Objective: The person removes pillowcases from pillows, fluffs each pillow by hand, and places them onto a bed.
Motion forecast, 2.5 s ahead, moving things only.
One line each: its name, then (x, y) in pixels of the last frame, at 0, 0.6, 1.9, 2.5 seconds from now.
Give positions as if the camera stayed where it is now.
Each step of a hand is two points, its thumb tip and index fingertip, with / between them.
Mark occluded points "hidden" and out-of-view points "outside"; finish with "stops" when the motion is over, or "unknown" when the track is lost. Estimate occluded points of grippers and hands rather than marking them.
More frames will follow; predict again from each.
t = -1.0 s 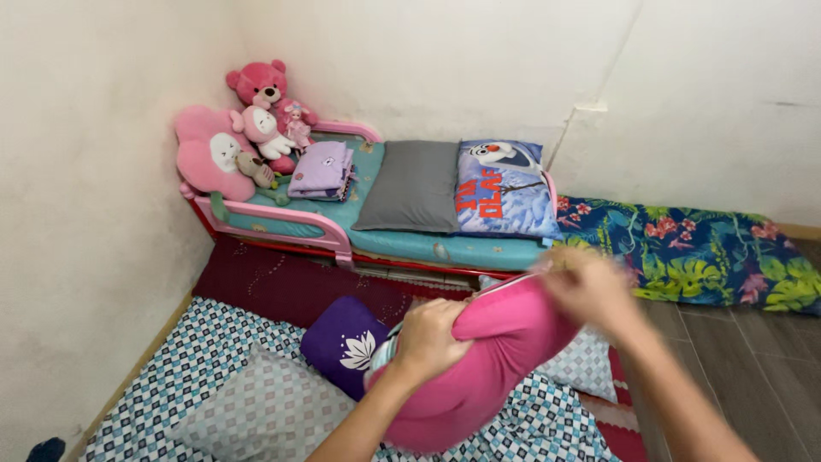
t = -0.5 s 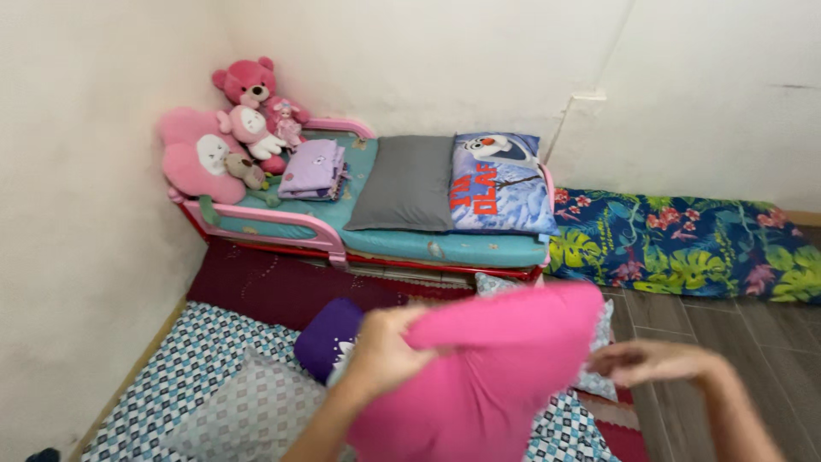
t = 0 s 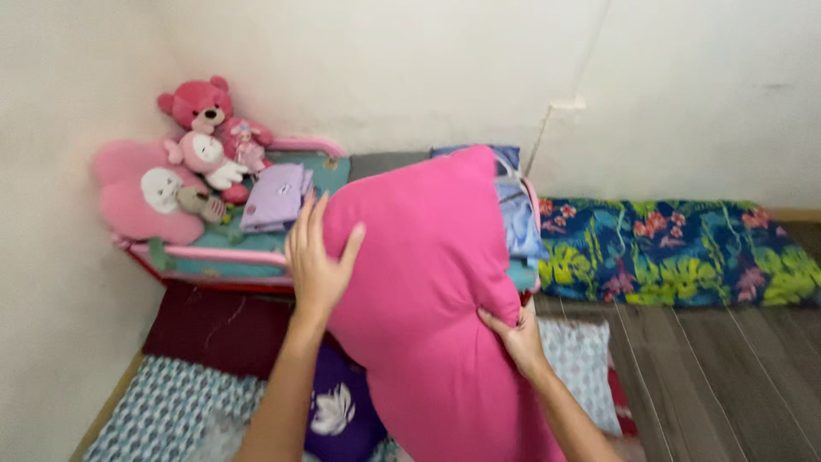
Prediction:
pink pillow: (436, 314) (442, 232) (398, 197) (392, 190)
left hand: (358, 235)/(329, 209) (375, 259)/(387, 280) (400, 222)/(370, 212) (335, 312)/(309, 315)
right hand: (481, 315)/(480, 312) (482, 219)/(486, 221) (391, 214)/(404, 188) (375, 240)/(384, 220)

